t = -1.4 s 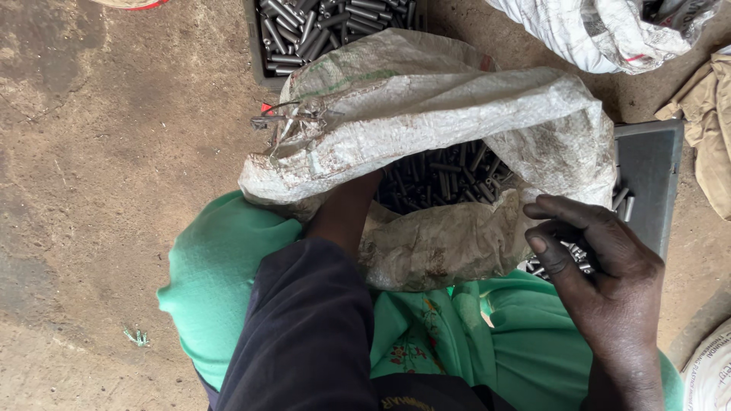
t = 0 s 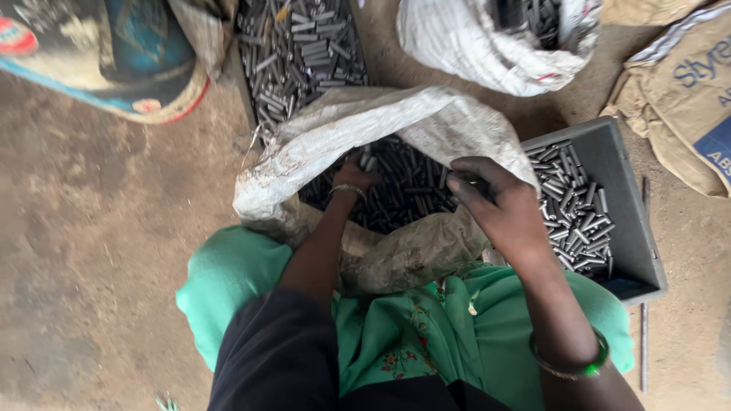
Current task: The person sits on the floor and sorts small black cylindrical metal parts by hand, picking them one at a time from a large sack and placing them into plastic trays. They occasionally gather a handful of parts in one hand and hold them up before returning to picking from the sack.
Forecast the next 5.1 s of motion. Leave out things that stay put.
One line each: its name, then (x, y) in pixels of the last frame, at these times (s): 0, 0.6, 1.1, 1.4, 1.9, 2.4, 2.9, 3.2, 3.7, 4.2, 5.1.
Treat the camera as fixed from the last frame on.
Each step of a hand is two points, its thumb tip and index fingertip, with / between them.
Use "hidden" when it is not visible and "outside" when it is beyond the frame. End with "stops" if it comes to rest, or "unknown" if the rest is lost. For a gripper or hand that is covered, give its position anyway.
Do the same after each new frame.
handful of small dark metal cylinders: (364, 160) (409, 200) (419, 200) (409, 194) (400, 195) (427, 186) (413, 200) (404, 210) (422, 212) (434, 194) (440, 223)
left hand: (387, 170)/(372, 147) (425, 212)/(429, 181) (432, 225)/(438, 176) (421, 213)/(417, 149) (412, 172)/(406, 161) (457, 188)/(407, 150) (433, 172)/(416, 173) (403, 131)/(405, 162) (433, 154)/(426, 188) (386, 151)/(408, 151) (382, 148)/(448, 150)
right hand: (454, 186)/(456, 167) (458, 168)/(413, 164) (457, 148)/(435, 164) (445, 153)/(441, 155) (445, 148)/(412, 161) (449, 151)/(421, 166) (433, 153)/(413, 161) (407, 179)/(394, 175) (426, 185)/(420, 189) (444, 183)/(427, 165) (405, 215)/(460, 198)

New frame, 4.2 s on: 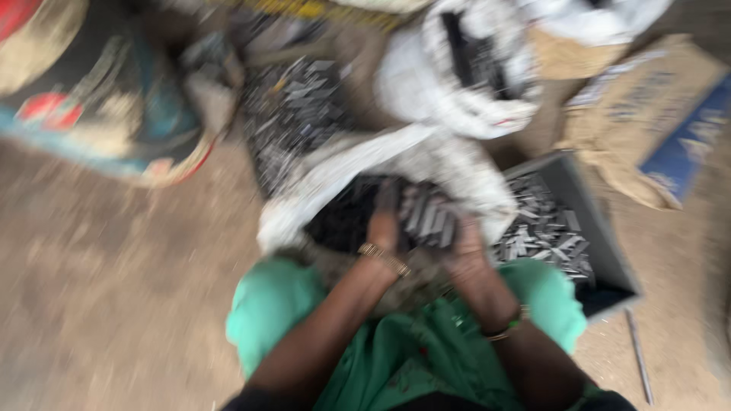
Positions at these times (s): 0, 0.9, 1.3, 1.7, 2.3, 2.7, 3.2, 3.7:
handful of small dark metal cylinders: (429, 217) (440, 236) (443, 227) (447, 226) (431, 220) (447, 239) (468, 247) (662, 366)
left hand: (384, 185)/(402, 184) (384, 179)/(438, 178) (388, 179)/(438, 175) (400, 182)/(433, 182) (389, 184)/(422, 190) (386, 172)/(408, 179) (393, 191)/(431, 196) (355, 162)/(380, 162)
right hand: (438, 204)/(422, 192) (408, 232)/(454, 212) (416, 227)/(467, 206) (442, 222)/(476, 202) (416, 226)/(453, 201) (458, 222)/(465, 211) (437, 242)/(483, 231) (610, 326)/(643, 316)

